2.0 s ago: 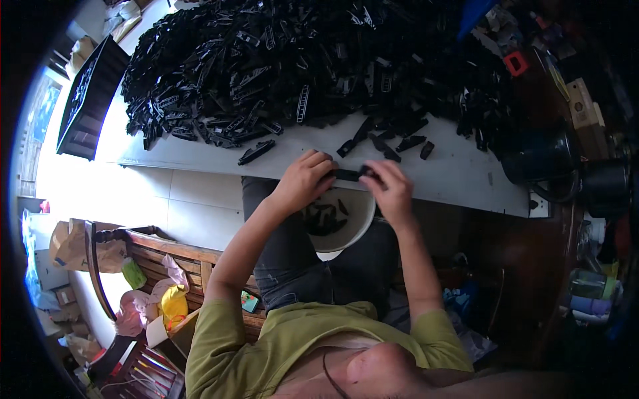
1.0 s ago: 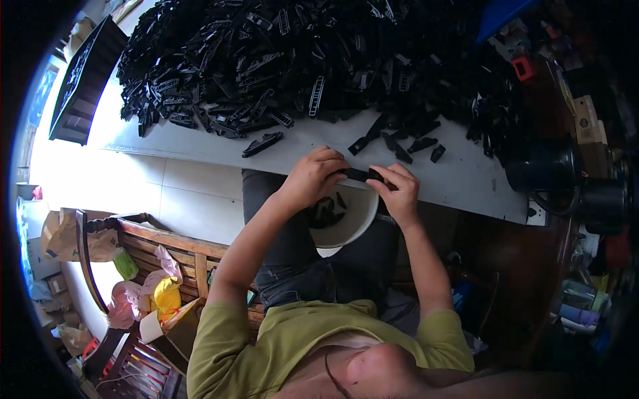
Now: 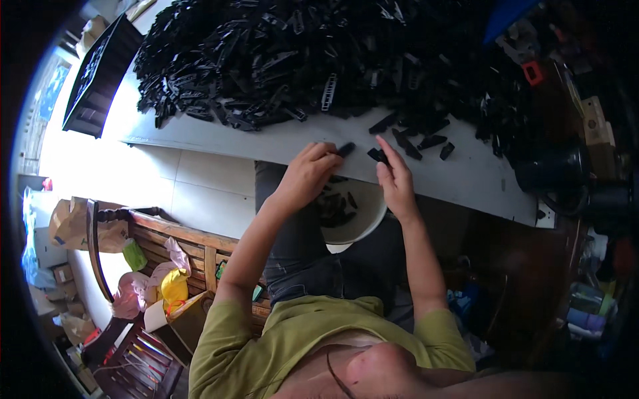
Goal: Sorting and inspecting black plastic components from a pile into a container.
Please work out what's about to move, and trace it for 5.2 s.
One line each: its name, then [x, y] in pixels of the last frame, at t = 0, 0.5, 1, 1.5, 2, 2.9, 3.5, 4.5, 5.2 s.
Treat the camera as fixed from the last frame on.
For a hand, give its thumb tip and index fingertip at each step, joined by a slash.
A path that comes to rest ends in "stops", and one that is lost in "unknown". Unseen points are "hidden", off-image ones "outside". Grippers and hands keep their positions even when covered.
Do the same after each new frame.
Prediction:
long black plastic piece: [340, 153] [348, 167] hidden hidden hidden hidden hidden hidden hidden
small black plastic clip: [377, 156] [376, 172] hidden hidden hidden hidden hidden hidden hidden
long black plastic piece: [406, 144] [406, 144] [406, 144] [387, 165] [369, 161] [350, 172] [370, 196] hidden hidden
small black plastic clip: [446, 151] [446, 151] [449, 151] [409, 166] [392, 171] hidden hidden hidden hidden
long black plastic piece: [431, 142] [431, 142] [431, 142] [431, 142] [431, 142] [431, 142] [431, 142] [407, 167] [383, 173]
small black plastic clip: hidden hidden hidden hidden hidden hidden hidden [454, 160] [398, 177]
left hand: [334, 171]/[337, 160] [339, 174]/[344, 163] [357, 171]/[368, 158] [378, 167]/[388, 156] [363, 171]/[369, 157] [341, 176]/[346, 163] [353, 202]/[361, 191] [391, 170]/[399, 157] [368, 180]/[379, 164]
right hand: [376, 164]/[376, 145] [373, 180]/[374, 165] [425, 158]/[437, 149] [407, 170]/[412, 160] [378, 176]/[383, 163] [443, 140]/[452, 127] [357, 202]/[363, 187] [451, 161]/[453, 149] [396, 180]/[400, 166]

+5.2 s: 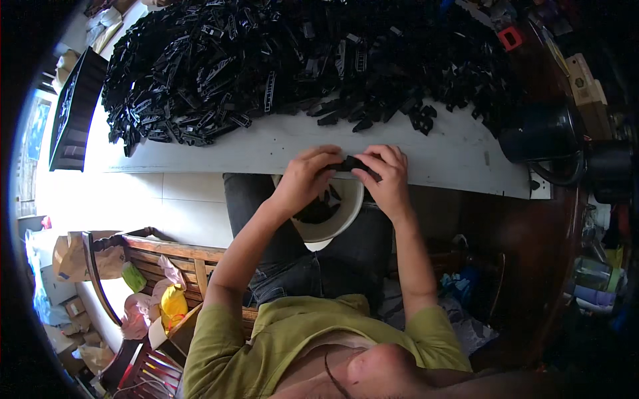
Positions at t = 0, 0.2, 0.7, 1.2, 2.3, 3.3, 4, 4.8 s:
long black plastic piece: [339, 165] [334, 163] [333, 185] hidden hidden hidden hidden hidden
small black plastic clip: hidden hidden hidden [407, 130] [380, 167] hidden hidden hidden
long black plastic piece: hidden hidden hidden hidden [320, 141] [333, 150] [344, 163] hidden
small black plastic clip: hidden hidden hidden hidden [413, 139] [384, 154] [365, 171] hidden
long black plastic piece: hidden hidden hidden hidden hidden [326, 132] [326, 132] [333, 153]
small black plastic clip: hidden hidden hidden hidden [424, 139] [424, 139] [424, 139] [386, 155]
left hand: [330, 173]/[337, 155] [327, 170]/[333, 155] [324, 176]/[330, 161] [356, 129]/[367, 106] [345, 174]/[350, 159] [325, 167]/[323, 147] [331, 172]/[340, 153] [330, 159]/[330, 141]
right hand: [360, 169]/[363, 154] [360, 176]/[360, 160] [388, 154]/[393, 141] [406, 135]/[410, 129] [375, 171]/[377, 156] [377, 158]/[385, 145] [353, 173]/[357, 159] [380, 158]/[389, 145]

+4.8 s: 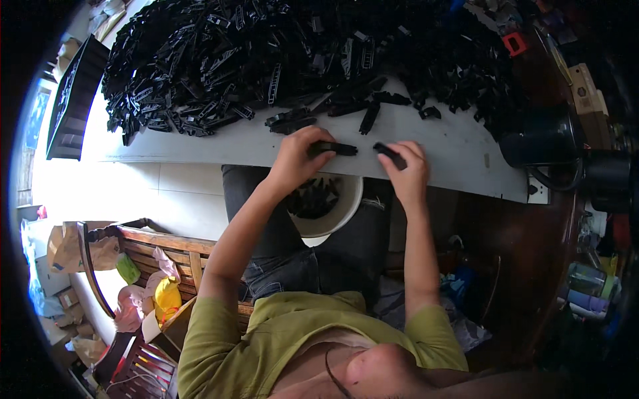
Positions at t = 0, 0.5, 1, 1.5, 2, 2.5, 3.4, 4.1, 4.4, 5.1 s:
long black plastic piece: [334, 149] [339, 153] [344, 171] hidden hidden hidden hidden hidden hidden hidden
small black plastic clip: [387, 153] [371, 158] hidden hidden hidden hidden hidden hidden hidden hidden
long black plastic piece: [369, 118] [369, 118] [369, 118] [355, 134] [358, 151] [342, 156] hidden hidden hidden hidden
small black plastic clip: [433, 113] [433, 113] [433, 113] [434, 124] [392, 144] [370, 158] hidden hidden hidden hidden
long black plastic piece: hidden hidden hidden hidden [344, 122] [344, 122] [349, 147] [345, 163] hidden hidden
small black plastic clip: hidden hidden hidden [421, 121] [421, 121] [421, 121] [407, 135] [363, 168] hidden hidden
long black plastic piece: hidden hidden hidden [360, 110] [360, 110] [360, 110] [360, 110] [360, 110] [363, 111] [351, 149]
small black plastic clip: hidden hidden hidden hidden hidden hidden hidden hidden [434, 108] [377, 156]
left hand: [331, 155]/[332, 136] [333, 161]/[335, 145] [328, 163]/[338, 149] [350, 148]/[359, 131] [347, 163]/[351, 145] [334, 164]/[338, 149] [337, 155]/[342, 146] [336, 168]/[342, 151] [352, 134]/[359, 116] [344, 152]/[348, 139]
right hand: [381, 156]/[391, 143] [364, 165]/[366, 147] [389, 148]/[386, 132] [426, 127]/[433, 118] [391, 145]/[399, 130] [365, 164]/[366, 149] [410, 135]/[404, 124] [369, 152]/[367, 137] [431, 113]/[436, 102] [368, 159]/[372, 145]

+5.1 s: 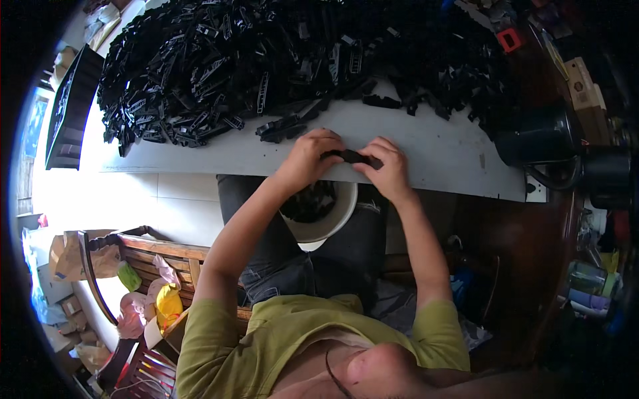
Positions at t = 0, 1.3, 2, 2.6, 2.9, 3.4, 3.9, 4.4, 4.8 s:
long black plastic piece: [341, 155] [344, 175] hidden hidden hidden hidden hidden hidden hidden
long black plastic piece: [382, 102] [357, 149] hidden hidden hidden hidden hidden hidden hidden
long black plastic piece: hidden hidden hidden [317, 149] [322, 150] [311, 154] [321, 168] stops
small black plastic clip: hidden hidden hidden hidden hidden [396, 115] [350, 177] stops
left hand: [336, 158]/[339, 144] [345, 153]/[352, 140] [298, 188]/[306, 174] [308, 158]/[307, 141] [314, 158]/[315, 143] [319, 162]/[316, 139] [317, 175]/[320, 161] stops
right hand: [360, 163]/[364, 149] [374, 163]/[380, 151] [439, 110]/[448, 95] [382, 132]/[385, 112] [406, 120]/[408, 103] [389, 128]/[392, 111] [345, 180]/[349, 164] [345, 180]/[347, 165] [343, 179]/[343, 163]

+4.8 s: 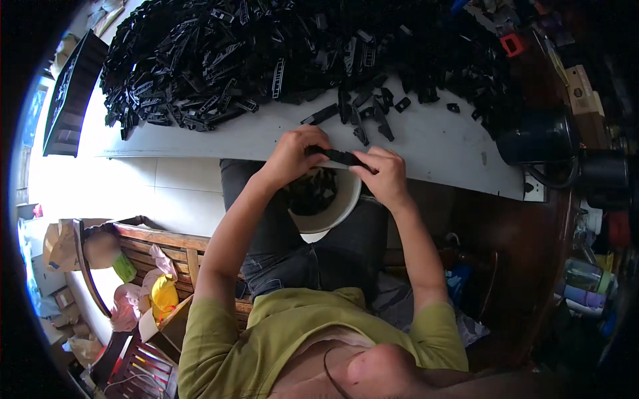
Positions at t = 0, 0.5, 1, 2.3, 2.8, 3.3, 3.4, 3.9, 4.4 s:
long black plastic piece: [321, 116] [321, 116] [317, 141] hidden hidden hidden hidden hidden hidden
small black plastic clip: [402, 104] [402, 105] [405, 138] hidden hidden hidden hidden hidden hidden
long black plastic piece: hidden hidden hidden [323, 119] [323, 154] [328, 161] [331, 168] hidden hidden
small black plastic clip: [453, 108] [453, 108] [453, 108] [440, 127] [347, 158] hidden hidden hidden hidden
long black plastic piece: [358, 128] [358, 128] [358, 128] [358, 128] [358, 128] [358, 128] [358, 128] [351, 138] [350, 143]
small black plastic clip: hidden hidden hidden [367, 115] [367, 115] [367, 115] [367, 115] [387, 120] [381, 157]
left hand: [324, 163]/[330, 148] [315, 157]/[314, 146] [307, 145]/[307, 132] [321, 132]/[321, 110] [314, 161]/[319, 147] [320, 163]/[327, 149] [322, 157]/[330, 142] [341, 140]/[346, 126] [340, 148]/[344, 135]
right hand: [351, 169]/[352, 153] [405, 111]/[402, 96] [410, 138]/[402, 121] [433, 135]/[440, 124] [346, 162]/[350, 145] [346, 156]/[350, 145] [360, 134]/[364, 124] [387, 126]/[384, 112] [374, 160]/[378, 145]

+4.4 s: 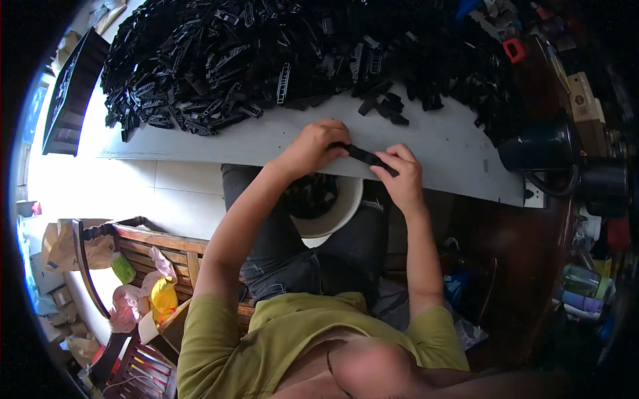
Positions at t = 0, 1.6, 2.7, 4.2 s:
long black plastic piece: [392, 115] [348, 143] [341, 149] hidden
small black plastic clip: hidden [390, 110] [364, 158] hidden
small black plastic clip: hidden hidden [393, 114] [351, 151]
left hand: [343, 155]/[347, 143] [338, 148]/[342, 134] [335, 157]/[342, 143] [321, 157]/[326, 140]
right hand: [376, 168]/[380, 153] [385, 111]/[388, 107] [351, 159]/[354, 143] [338, 158]/[339, 141]

